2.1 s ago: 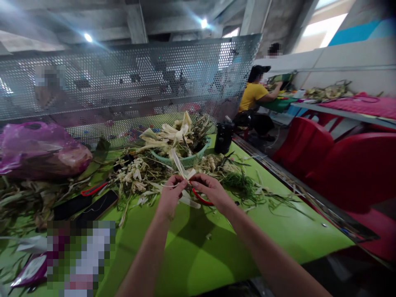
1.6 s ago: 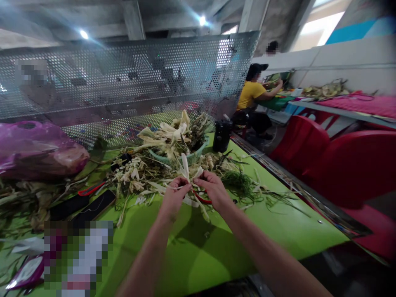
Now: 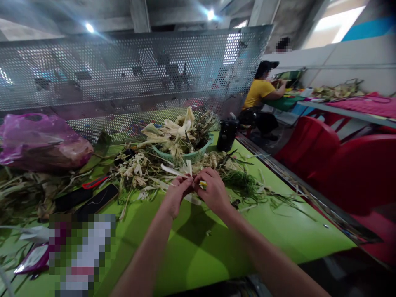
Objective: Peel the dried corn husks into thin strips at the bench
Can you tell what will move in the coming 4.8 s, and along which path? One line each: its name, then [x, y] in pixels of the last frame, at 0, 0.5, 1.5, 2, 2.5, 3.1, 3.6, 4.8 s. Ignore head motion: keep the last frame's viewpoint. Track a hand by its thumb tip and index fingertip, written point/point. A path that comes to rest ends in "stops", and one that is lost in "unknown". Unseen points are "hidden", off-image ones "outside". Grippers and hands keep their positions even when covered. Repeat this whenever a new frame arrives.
left hand: [192, 177]/[193, 177] [194, 179]/[193, 180] [189, 176]/[187, 179] [191, 186]/[191, 189] [192, 179]/[192, 178] [190, 177]/[189, 179] stops
right hand: [196, 184]/[196, 185] [197, 179]/[197, 180] [196, 178]/[198, 181] [186, 193]/[183, 190] [198, 178]/[200, 178] [198, 179]/[194, 171] [195, 183]/[191, 180] [197, 176]/[196, 176]

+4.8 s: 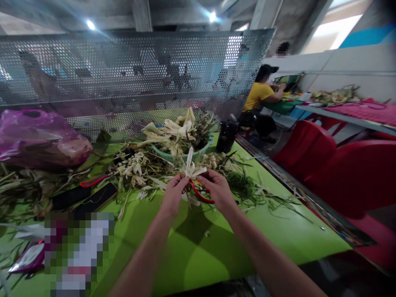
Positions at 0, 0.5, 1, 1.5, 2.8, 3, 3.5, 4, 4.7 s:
left hand: [189, 179]/[190, 181] [194, 184]/[196, 182] [193, 180]/[196, 182] [192, 183]/[192, 189] [190, 186]/[192, 191] [190, 185]/[193, 187] [187, 178]/[189, 176] [186, 176]/[187, 175] [189, 183]/[195, 172]
right hand: [197, 177]/[196, 176] [195, 181]/[195, 180] [196, 178]/[196, 180] [202, 177]/[200, 176] [194, 184]/[189, 184] [196, 183]/[189, 178] [196, 179]/[198, 183] [203, 173]/[206, 178] [192, 180]/[192, 179]

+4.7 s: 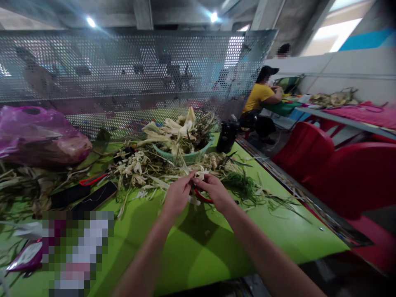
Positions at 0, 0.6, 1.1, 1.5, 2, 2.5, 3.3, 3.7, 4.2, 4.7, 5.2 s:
left hand: [190, 182]/[196, 172] [191, 184]/[194, 173] [189, 188]/[195, 187] [193, 180]/[199, 180] [195, 184]/[197, 187] [199, 192]/[203, 196] [198, 184]/[197, 185] [194, 180]/[194, 182] [197, 181]/[196, 184] [198, 185]/[199, 187] [202, 190]/[203, 193]
right hand: [193, 179]/[193, 179] [201, 174]/[201, 172] [204, 172]/[205, 173] [197, 176]/[195, 177] [203, 173]/[202, 176] [203, 175]/[204, 175] [203, 173]/[203, 179] [196, 180]/[199, 184] [199, 177]/[198, 178] stops

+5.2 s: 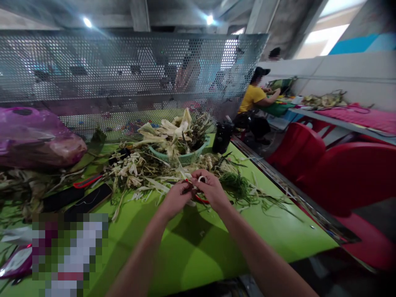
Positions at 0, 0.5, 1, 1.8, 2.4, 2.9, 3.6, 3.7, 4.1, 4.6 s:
pale dried corn husk piece: [192, 181] [178, 177] [175, 176] [186, 179] [187, 178] [189, 179] [192, 181] [192, 181] [187, 178] [185, 179]
left hand: [196, 190]/[197, 193] [180, 176]/[178, 179] [176, 175]/[177, 177] [190, 184]/[189, 183] [191, 185]/[189, 186] unknown
right hand: [193, 178]/[194, 178] [182, 187]/[183, 185] [182, 191]/[184, 195] [192, 176]/[194, 181] [193, 176]/[194, 175] [194, 176]/[197, 180] [192, 180]/[196, 181] [192, 179]/[195, 181] [193, 176]/[194, 179] [190, 178]/[191, 178]

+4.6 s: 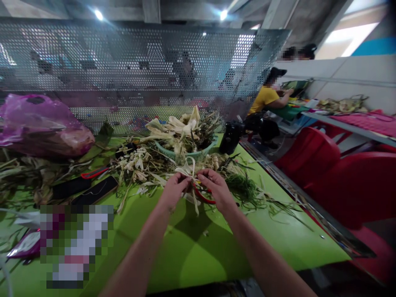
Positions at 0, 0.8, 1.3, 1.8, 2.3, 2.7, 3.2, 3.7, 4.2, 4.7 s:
left hand: [194, 178]/[192, 178] [192, 178]/[189, 179] [196, 180]/[194, 182] [197, 182]/[195, 181] [197, 184]/[199, 185] [196, 187]/[198, 190] [198, 184]/[198, 186] [195, 180]/[195, 181] [192, 177]/[189, 177] [190, 177]/[187, 178]
right hand: [198, 177]/[198, 177] [195, 183]/[194, 180] [198, 179]/[199, 181] [203, 178]/[204, 170] [199, 177]/[201, 181] [196, 181]/[197, 179] [198, 177]/[198, 177] [197, 179]/[198, 181] [193, 183]/[195, 180] [192, 184]/[192, 181]

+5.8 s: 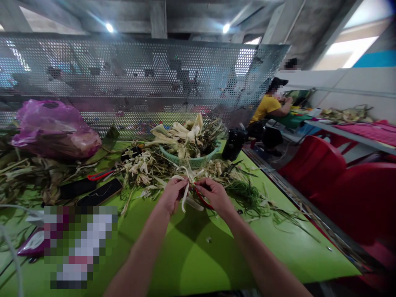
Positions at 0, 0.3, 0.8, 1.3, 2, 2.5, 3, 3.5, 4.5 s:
left hand: [191, 179]/[188, 182] [190, 179]/[187, 180] [188, 178]/[185, 178] [188, 178]/[187, 179] [192, 184]/[191, 182] [190, 181]/[188, 181] [192, 183]/[190, 182] [193, 182]/[192, 181] [197, 187]/[198, 184]
right hand: [196, 187]/[196, 186] [196, 186]/[197, 187] [196, 187]/[196, 186] [194, 188]/[196, 188] [200, 184]/[198, 182] [197, 188]/[197, 187] [189, 195]/[184, 194] [194, 177]/[197, 179] [200, 181]/[199, 179]

